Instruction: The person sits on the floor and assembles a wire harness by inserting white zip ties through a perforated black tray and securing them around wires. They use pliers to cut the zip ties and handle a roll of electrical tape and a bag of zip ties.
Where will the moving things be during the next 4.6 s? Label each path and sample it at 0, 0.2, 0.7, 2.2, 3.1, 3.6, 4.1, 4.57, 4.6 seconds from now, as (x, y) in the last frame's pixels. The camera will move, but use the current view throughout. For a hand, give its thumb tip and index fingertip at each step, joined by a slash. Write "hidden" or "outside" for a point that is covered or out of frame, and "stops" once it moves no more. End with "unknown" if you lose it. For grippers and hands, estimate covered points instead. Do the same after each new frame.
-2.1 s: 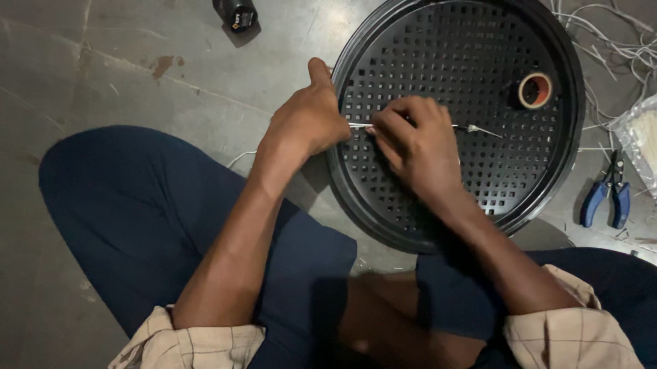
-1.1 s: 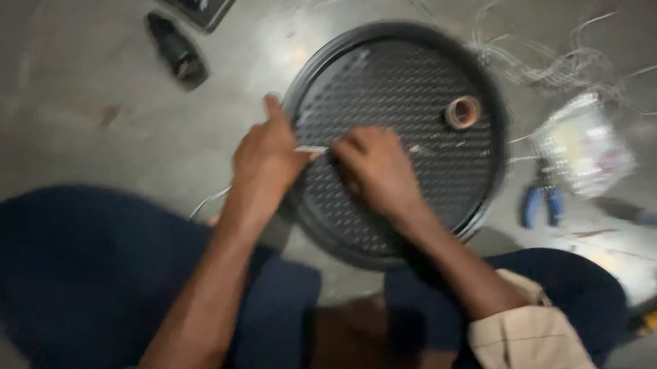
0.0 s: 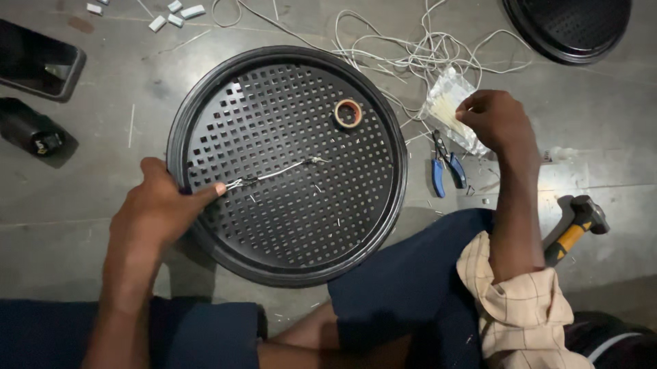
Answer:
round black perforated tray: (287, 166) (288, 165) (260, 172) (296, 164) (290, 168) stops
white wire with taped joints: (253, 179) (253, 178) (225, 192) (256, 183) (271, 184) stops
clear plastic bag of zip ties: (452, 108) (459, 94) (471, 100) (424, 129) stops
white zip tie: hidden hidden (414, 124) (272, 191) (288, 199) (289, 196) (287, 204) stops
left hand: (224, 187)/(164, 176) (218, 187)/(162, 180) (182, 201)/(111, 197) (203, 128)/(190, 174) (202, 127)/(235, 138) (205, 130)/(241, 140) (204, 131)/(244, 146) (201, 128)/(241, 137) (201, 127)/(241, 136)
right hand: (461, 117)/(464, 111) (430, 126)/(429, 116) (425, 137)/(423, 126) (303, 195)/(302, 184) (312, 212)/(318, 211) (319, 212)/(323, 209) (323, 217)/(329, 219) (308, 226)/(310, 222) (306, 228)/(308, 223)

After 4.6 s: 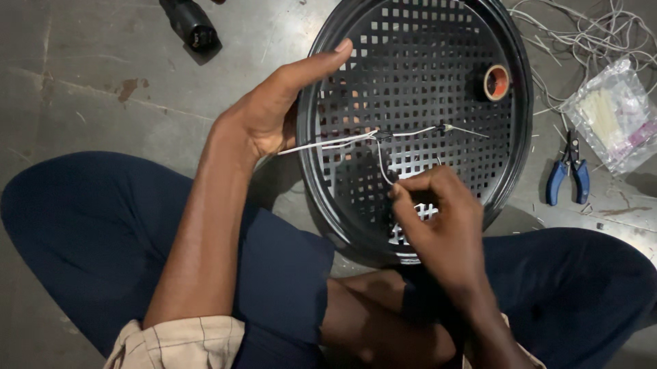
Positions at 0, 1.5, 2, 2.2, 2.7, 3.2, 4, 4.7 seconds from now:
white wire with taped joints: (384, 135) (263, 114) stops
white zip tie: (382, 166) (352, 139) (353, 142) (353, 142) (363, 103) (367, 116) (363, 117) (361, 115)
left hand: (341, 53)/(364, 77) (315, 71)/(282, 48) (345, 96)/(359, 88) (352, 98)/(358, 89) (360, 101)/(360, 92) (352, 97)/(370, 90) (352, 99)/(371, 94) (362, 112)/(360, 103)
right hand: (399, 193)/(402, 189) (353, 163)/(363, 157) (355, 166)/(363, 160) (357, 157)/(367, 151) (361, 125)/(367, 110) (373, 115)/(392, 114) (369, 120)/(379, 110) (368, 119)/(371, 114)

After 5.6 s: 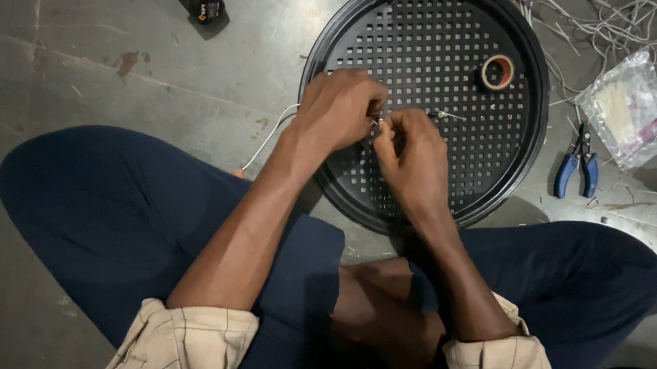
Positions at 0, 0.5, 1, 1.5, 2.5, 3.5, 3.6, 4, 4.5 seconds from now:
white wire with taped joints: (287, 111) (384, 117) (374, 113) (375, 116) (384, 118) (399, 116) stops
left hand: (369, 118)/(372, 108) (358, 109)/(366, 103) (365, 113)/(360, 102) (359, 102)/(363, 96) (357, 105)/(359, 103) (375, 120)/(384, 110) (377, 118)/(388, 107) (375, 116)/(388, 107) (382, 113)/(386, 107)
right hand: (382, 129)/(390, 123) (398, 142)/(403, 101) (380, 135)/(385, 108) (382, 134)/(382, 119) (550, 67)/(540, 69) (443, 122)/(442, 100) (448, 124)/(441, 101) (457, 121)/(440, 102) (443, 122)/(433, 103)

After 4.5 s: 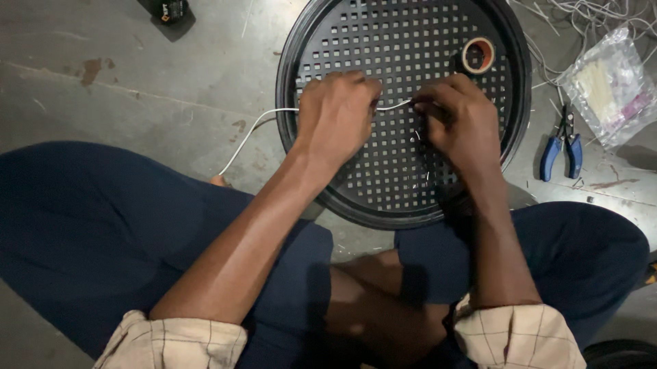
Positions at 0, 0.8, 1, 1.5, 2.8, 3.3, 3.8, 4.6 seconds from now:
white wire with taped joints: (384, 109) (374, 110) (363, 110) (356, 106) (355, 109) (352, 108) (312, 124) (314, 118)
left hand: (366, 107)/(369, 101) (361, 118)/(359, 100) (331, 111)/(338, 103) (334, 113)/(331, 103) (332, 115)/(328, 105) (290, 106)/(299, 90) (290, 108)/(298, 84) (305, 117)/(304, 99)
right hand: (428, 114)/(417, 95) (464, 115)/(452, 84) (432, 116)/(428, 89) (386, 122)/(376, 99) (421, 105)/(416, 84) (416, 99)/(419, 89) (325, 132)/(321, 117) (321, 125)/(315, 114)

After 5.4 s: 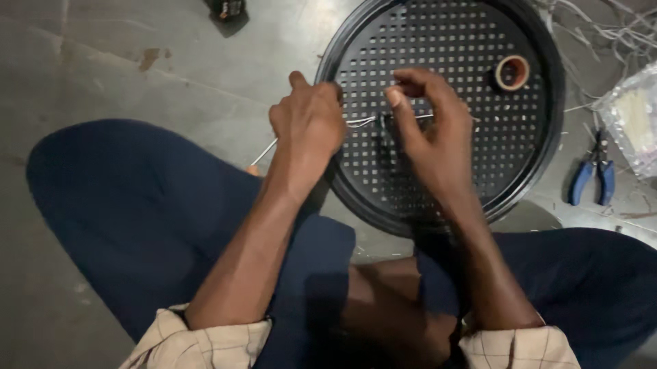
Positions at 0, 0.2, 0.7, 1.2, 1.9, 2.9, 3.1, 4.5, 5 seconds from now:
round black perforated tray: (439, 110) (439, 110) (441, 114) (438, 118) (438, 129) (431, 129) (424, 135) stops
white wire with taped joints: (376, 118) (381, 123) (380, 125) (371, 129) (372, 138) (370, 129) stops
clear plastic bag of zip ties: (630, 121) (630, 121) (630, 121) outside (641, 120) (638, 111) (632, 114) (607, 137) (607, 137)
left hand: (332, 112)/(333, 103) (330, 120)/(327, 113) (337, 129)/(325, 114) (330, 135)/(300, 90) (329, 144)/(297, 94) (325, 136)/(297, 85) (322, 136)/(295, 84) (325, 136)/(299, 81) (323, 137)/(303, 85)
right hand: (392, 95)/(396, 73) (453, 92)/(458, 73) (639, 144)/(648, 137) (573, 132)/(584, 119) (636, 138)/(646, 134) (633, 130)/(647, 124) (623, 130)/(641, 129) outside (512, 139)/(520, 138)

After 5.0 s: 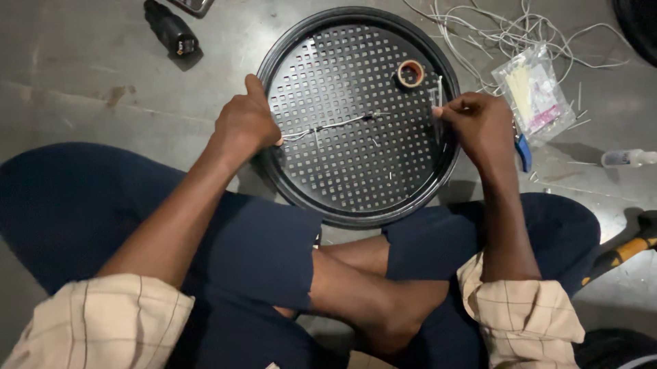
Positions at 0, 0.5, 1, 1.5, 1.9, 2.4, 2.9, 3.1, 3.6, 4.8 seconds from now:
round black perforated tray: (357, 117) (364, 113) (363, 106) stops
white wire with taped joints: (317, 129) (322, 126) (323, 122) (324, 121) (324, 123) (323, 120) stops
white zip tie: (439, 94) (444, 89) (300, 146) (293, 151) (292, 148) (291, 152) (291, 152) (290, 151) (290, 150) (282, 129)
left hand: (275, 138)/(250, 93) (282, 133)/(250, 102) (273, 129)/(252, 96) (259, 124)/(248, 90) (260, 125)/(249, 93) (260, 124)/(249, 92) (259, 123)/(250, 93) (260, 121)/(250, 94) (262, 123)/(251, 94) (265, 116)/(259, 93)
right hand: (438, 114)/(446, 114) (436, 88)/(443, 84) (305, 147)/(299, 135) (299, 157)/(293, 143) (298, 155)/(288, 137) (296, 160)/(289, 142) (296, 158)/(290, 141) (298, 160)/(289, 140) (299, 159)/(289, 138) (293, 154)/(283, 131)

